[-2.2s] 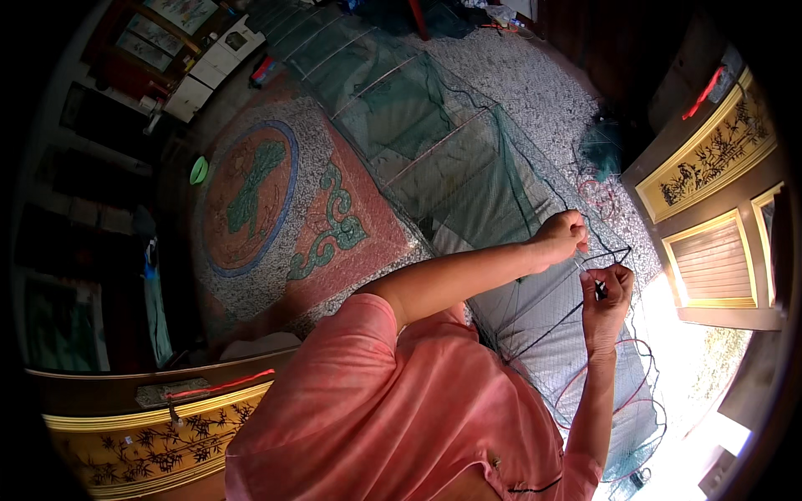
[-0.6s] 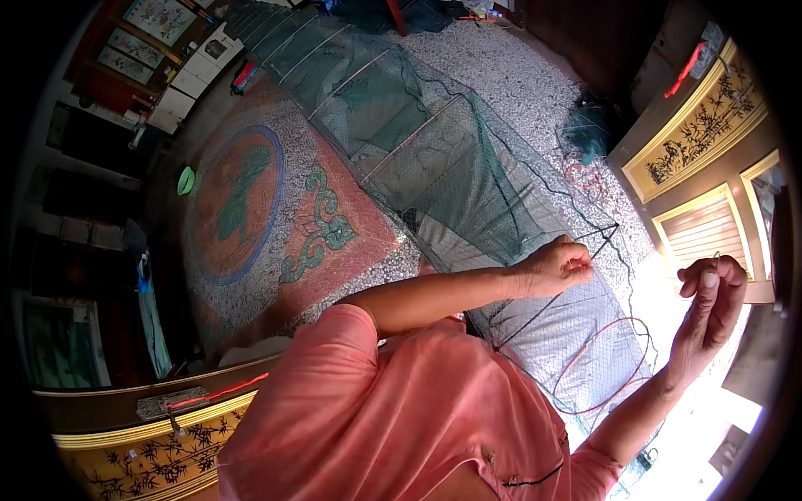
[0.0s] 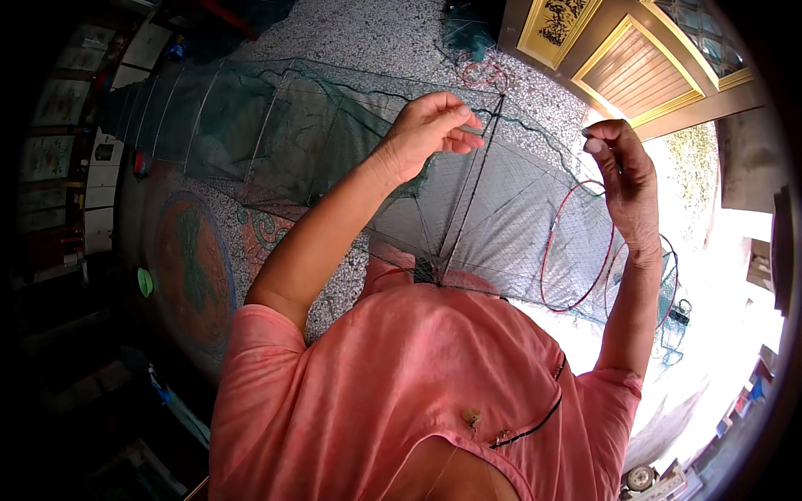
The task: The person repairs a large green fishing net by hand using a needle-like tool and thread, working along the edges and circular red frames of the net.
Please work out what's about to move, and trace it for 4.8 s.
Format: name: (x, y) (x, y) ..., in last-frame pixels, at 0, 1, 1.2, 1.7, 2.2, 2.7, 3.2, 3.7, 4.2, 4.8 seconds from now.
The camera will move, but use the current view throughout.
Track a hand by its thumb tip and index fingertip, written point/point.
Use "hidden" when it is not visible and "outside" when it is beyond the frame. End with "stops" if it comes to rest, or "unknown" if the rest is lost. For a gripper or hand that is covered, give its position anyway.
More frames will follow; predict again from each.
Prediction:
long green fishing net trap: (370, 150) (353, 147) (349, 141) (356, 151) (369, 151) (371, 148) (365, 137) (364, 136) (348, 148) (338, 144)
black-handled netting needle with thread: (598, 139) (490, 126) (492, 127) (480, 128) (565, 41) (702, 102) (550, 103) (520, 97) (480, 73) (601, 87)
left hand: (470, 111)/(474, 124) (445, 88)/(449, 95) (453, 75)/(456, 84) (463, 121)/(467, 120) (484, 112)/(485, 114) (492, 99)/(496, 108) (484, 83)/(489, 92) (473, 87)/(479, 94) (492, 93)/(497, 93) (522, 102)/(513, 106)
right hand: (593, 143)/(593, 139) (475, 127)/(478, 118) (481, 128)/(481, 122) (471, 122)/(478, 118) outside (708, 55)/(690, 44) (537, 105)/(532, 99) (505, 102)/(504, 94) (460, 69)/(460, 63) (591, 51)/(589, 63)

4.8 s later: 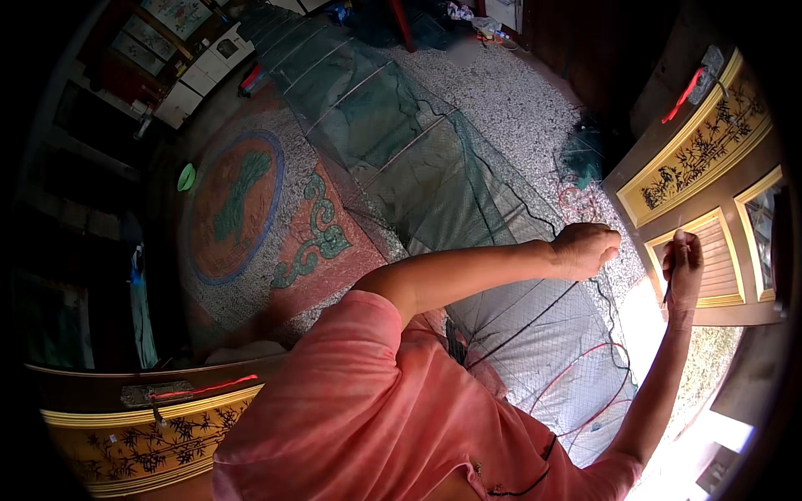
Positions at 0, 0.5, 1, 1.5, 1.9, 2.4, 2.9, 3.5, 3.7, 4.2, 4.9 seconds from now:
long green fishing net trap: (464, 200) (426, 204) (431, 199) (447, 233) (450, 234) (459, 226) (432, 187) (429, 190) (451, 216) (436, 232) (449, 227)
black-handled netting needle with thread: (672, 269) (657, 319) (643, 363) (523, 403) (519, 375) (511, 354) (521, 337) (513, 459) outside (586, 454) (547, 346)
left hand: (613, 253)/(605, 253) (604, 366)/(591, 359) (509, 363)/(501, 359) (519, 301)/(517, 315) (529, 311)/(521, 320) (521, 322)/(515, 321) (520, 316)/(518, 309) (519, 329)/(520, 324) (517, 317)/(520, 308) (486, 326)/(493, 333) (530, 297)/(522, 303)
right hand: (680, 238)/(673, 246) (656, 299)/(654, 308) (666, 344)/(662, 340) (516, 412)/(521, 403) (504, 377)/(509, 371) (507, 356)/(514, 363) (513, 333)/(520, 332) outside/(556, 482) unknown

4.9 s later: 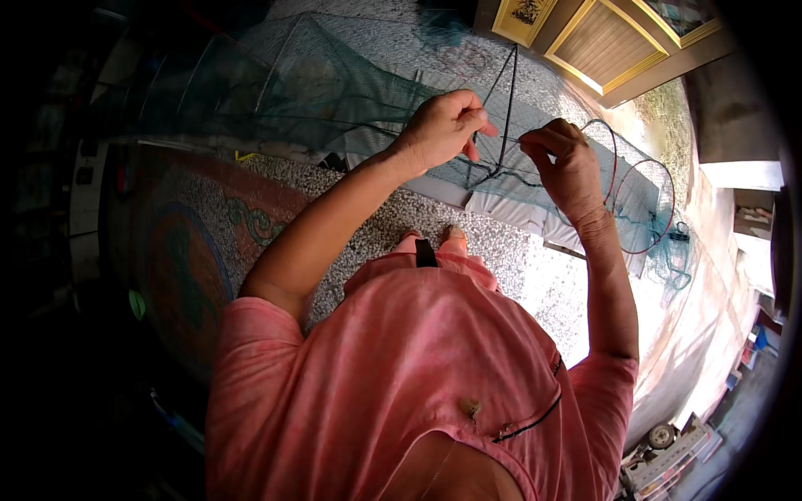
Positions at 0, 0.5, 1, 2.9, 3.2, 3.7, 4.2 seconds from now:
long green fishing net trap: (370, 106) (344, 97) (332, 98) (379, 94) (373, 90) stops
black-handled netting needle with thread: (529, 144) (509, 131) (516, 123) hidden (546, 102) (515, 104) (504, 101)
left hand: (482, 111)/(479, 122) (473, 97)/(475, 105) (457, 72)/(463, 76) (486, 101)/(490, 113) (478, 62)/(484, 75) (464, 72)/(469, 80) (460, 62)/(465, 70)
right hand: (532, 146)/(529, 142) (491, 132)/(497, 128) (495, 125)/(500, 123) unknown

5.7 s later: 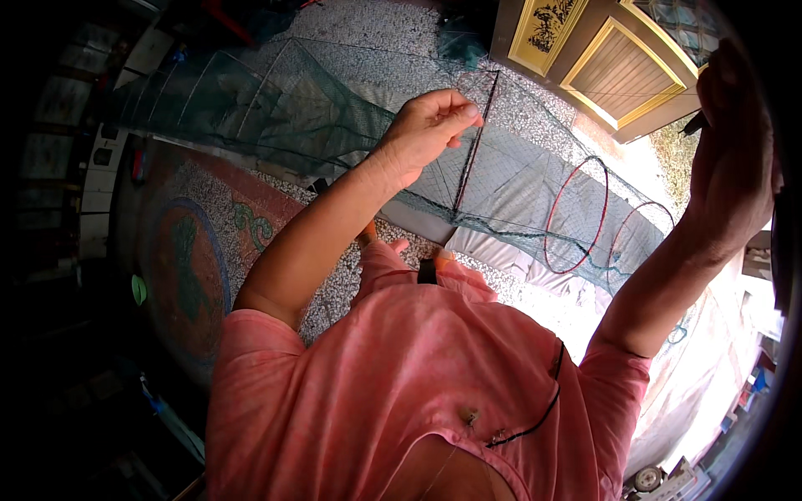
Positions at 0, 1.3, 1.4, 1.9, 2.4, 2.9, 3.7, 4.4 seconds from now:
long green fishing net trap: (351, 125) (352, 110) (353, 105) (363, 118) (357, 119) (362, 113) (364, 94) (359, 101)
black-handled netting needle with thread: hidden (493, 113) (491, 117) (486, 116) (441, 90) (624, 23) (639, 76) (530, 107)
left hand: (477, 112)/(479, 120) (457, 88)/(459, 97) (463, 81)/(464, 90) (467, 123)/(471, 126) (455, 97)/(475, 96) (511, 130)/(510, 122) (465, 57)/(469, 69) (471, 70)/(468, 81)

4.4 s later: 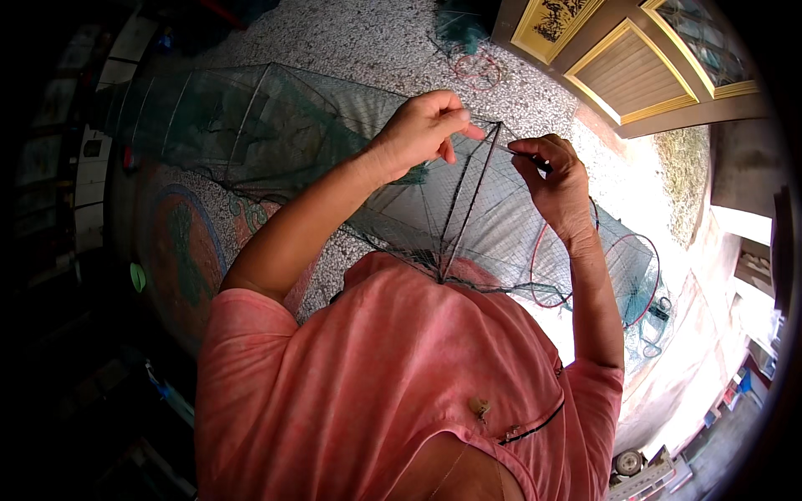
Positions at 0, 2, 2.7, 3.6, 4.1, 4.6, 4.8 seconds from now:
long green fishing net trap: (345, 150) (347, 148) (347, 146) (350, 145) (350, 152) (359, 170) (367, 164)
black-handled netting needle with thread: (529, 157) hidden (518, 124) (464, 111) (580, 126) (752, 202) (572, 146)
left hand: (468, 114)/(464, 126) (475, 100)/(479, 111) (465, 104)/(467, 116) (456, 107)/(457, 109) (479, 117)/(483, 110) (502, 90)/(504, 99) (499, 61)/(498, 76)

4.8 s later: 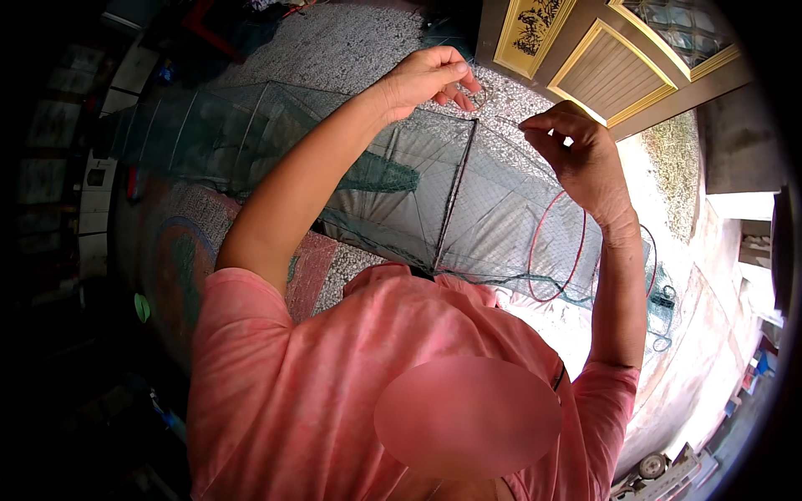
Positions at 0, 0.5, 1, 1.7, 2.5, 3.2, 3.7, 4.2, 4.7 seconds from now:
long green fishing net trap: (357, 173) (357, 174) (323, 154) (312, 162) (346, 197) (348, 192) (340, 212) (345, 211) (344, 205)
black-handled netting needle with thread: (541, 130) (505, 132) (506, 151) (637, 40) (506, 177) (546, 153) (527, 297) (456, 268) (430, 262)
left hand: (468, 67)/(469, 81) (475, 101)/(473, 108) (469, 98)/(471, 98) (488, 124)/(488, 127) (479, 166)/(473, 185) (436, 284)/(433, 284) (409, 256)/(413, 264) (409, 249)/(410, 259) (398, 232)/(402, 241)
right hand: (532, 135)/(528, 131) (500, 132)/(499, 127) (477, 112)/(488, 121) outside (499, 173)/(507, 175) (543, 133)/(547, 148) (578, 253)/(561, 248) (462, 273)/(459, 269) (419, 265)/(424, 256)

